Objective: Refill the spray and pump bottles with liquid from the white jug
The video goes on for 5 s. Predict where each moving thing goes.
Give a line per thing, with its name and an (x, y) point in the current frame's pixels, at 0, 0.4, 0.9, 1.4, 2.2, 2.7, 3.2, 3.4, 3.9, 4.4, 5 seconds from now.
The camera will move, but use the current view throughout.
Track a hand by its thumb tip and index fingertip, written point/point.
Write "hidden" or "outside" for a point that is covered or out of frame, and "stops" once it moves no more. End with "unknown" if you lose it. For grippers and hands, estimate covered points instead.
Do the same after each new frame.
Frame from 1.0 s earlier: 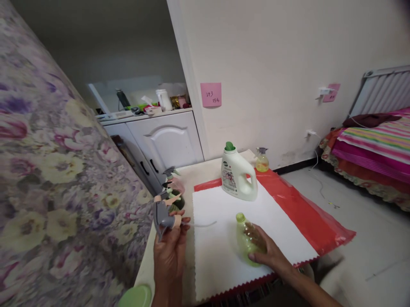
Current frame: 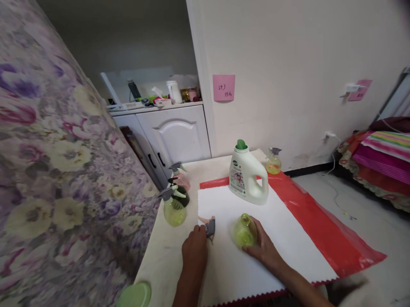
yellow-green translucent spray bottle: (245, 232) (242, 229) (240, 231) (240, 231) (238, 231) (239, 234) (240, 235) (240, 233) (239, 232) (239, 236) (236, 233)
white detergent jug with green spout: (247, 176) (247, 176) (247, 176) (247, 176) (247, 176) (246, 175) (245, 175) (251, 171) (308, 208) (338, 249) (312, 231)
left hand: (200, 237)/(205, 236) (201, 239)/(204, 236) (199, 244)/(203, 237) (204, 242)/(207, 229) (237, 251)/(227, 222) (237, 257)/(228, 225) (239, 259)/(229, 226) (238, 257)/(229, 224) (240, 254)/(229, 222) (241, 224)/(238, 207) (242, 225)/(240, 210)
right hand: (244, 247)/(247, 217) (241, 245)/(245, 216) (238, 250)/(244, 216) (239, 251)/(245, 215) (272, 194)/(272, 185) (255, 177)/(259, 181) (253, 169)/(260, 179) (261, 166)/(267, 177) (323, 192)/(347, 210) (341, 238)/(340, 240) (320, 228)/(292, 203)

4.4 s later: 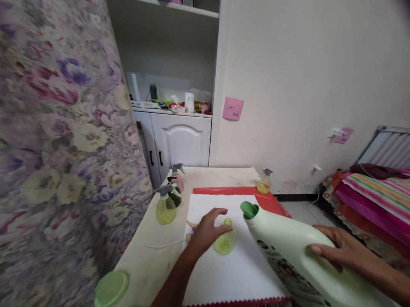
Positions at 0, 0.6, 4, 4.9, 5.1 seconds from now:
white detergent jug with green spout: (304, 256) (285, 236) (286, 226) stops
left hand: (228, 228)/(229, 213) (229, 230)/(230, 217) (231, 224)/(232, 221) stops
right hand: (307, 247)/(308, 251) (292, 234)/(274, 215) (287, 232)/(269, 213) stops

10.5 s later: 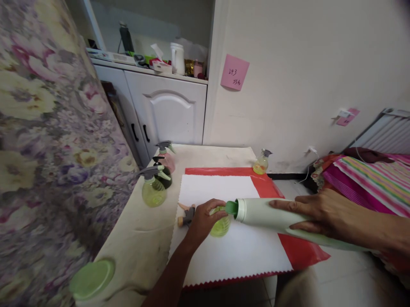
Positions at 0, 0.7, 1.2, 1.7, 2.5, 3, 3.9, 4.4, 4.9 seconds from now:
white detergent jug with green spout: (297, 221) (298, 221) (298, 221) (297, 221) (297, 221) (297, 230) (286, 217) (238, 169) (236, 170)
right hand: (295, 227)/(272, 203) (295, 228)/(271, 204) (295, 226)/(271, 204) (295, 227)/(272, 204) (295, 227)/(271, 204) (295, 230)/(275, 207) (292, 209)/(282, 184) (249, 169)/(253, 157) unknown

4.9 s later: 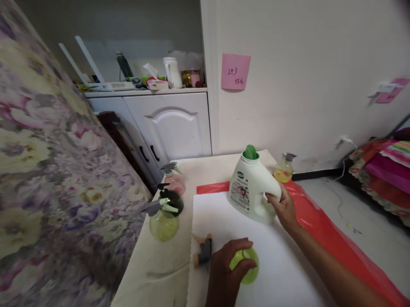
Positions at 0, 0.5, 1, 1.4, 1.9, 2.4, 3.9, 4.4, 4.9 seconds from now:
yellow-green translucent spray bottle: (244, 264) (247, 267) (248, 267) (245, 261) (247, 261) (247, 262) (248, 264) (248, 264) (254, 269)
gray and peach trigger spray head: (204, 251) (204, 251) (204, 251) (205, 254) (205, 253) (205, 251) (242, 241) (242, 239) (240, 243)
left hand: (251, 263)/(253, 248) (251, 258)/(252, 248) (252, 261)/(249, 249) (201, 261)/(206, 257) (196, 269)/(200, 263) (202, 273)/(201, 255) (256, 261)/(246, 243) (255, 258)/(244, 242) (258, 265)/(248, 249)

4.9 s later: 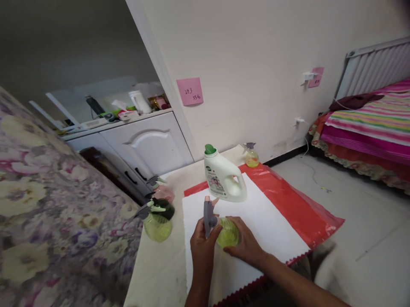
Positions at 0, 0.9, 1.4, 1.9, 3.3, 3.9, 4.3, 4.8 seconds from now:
yellow-green translucent spray bottle: (227, 234) (228, 235) (228, 236) (227, 236) (227, 254) (227, 251) (219, 245) (224, 252)
gray and peach trigger spray head: (209, 216) (208, 216) (210, 214) (208, 215) (197, 221) (197, 222) (189, 220) hidden
left hand: (220, 224)/(215, 218) (220, 225)/(214, 220) (216, 225)/(216, 216) (216, 223)/(212, 217) (204, 233)/(209, 224) (203, 235)/(208, 223) (200, 230)/(202, 221) unknown

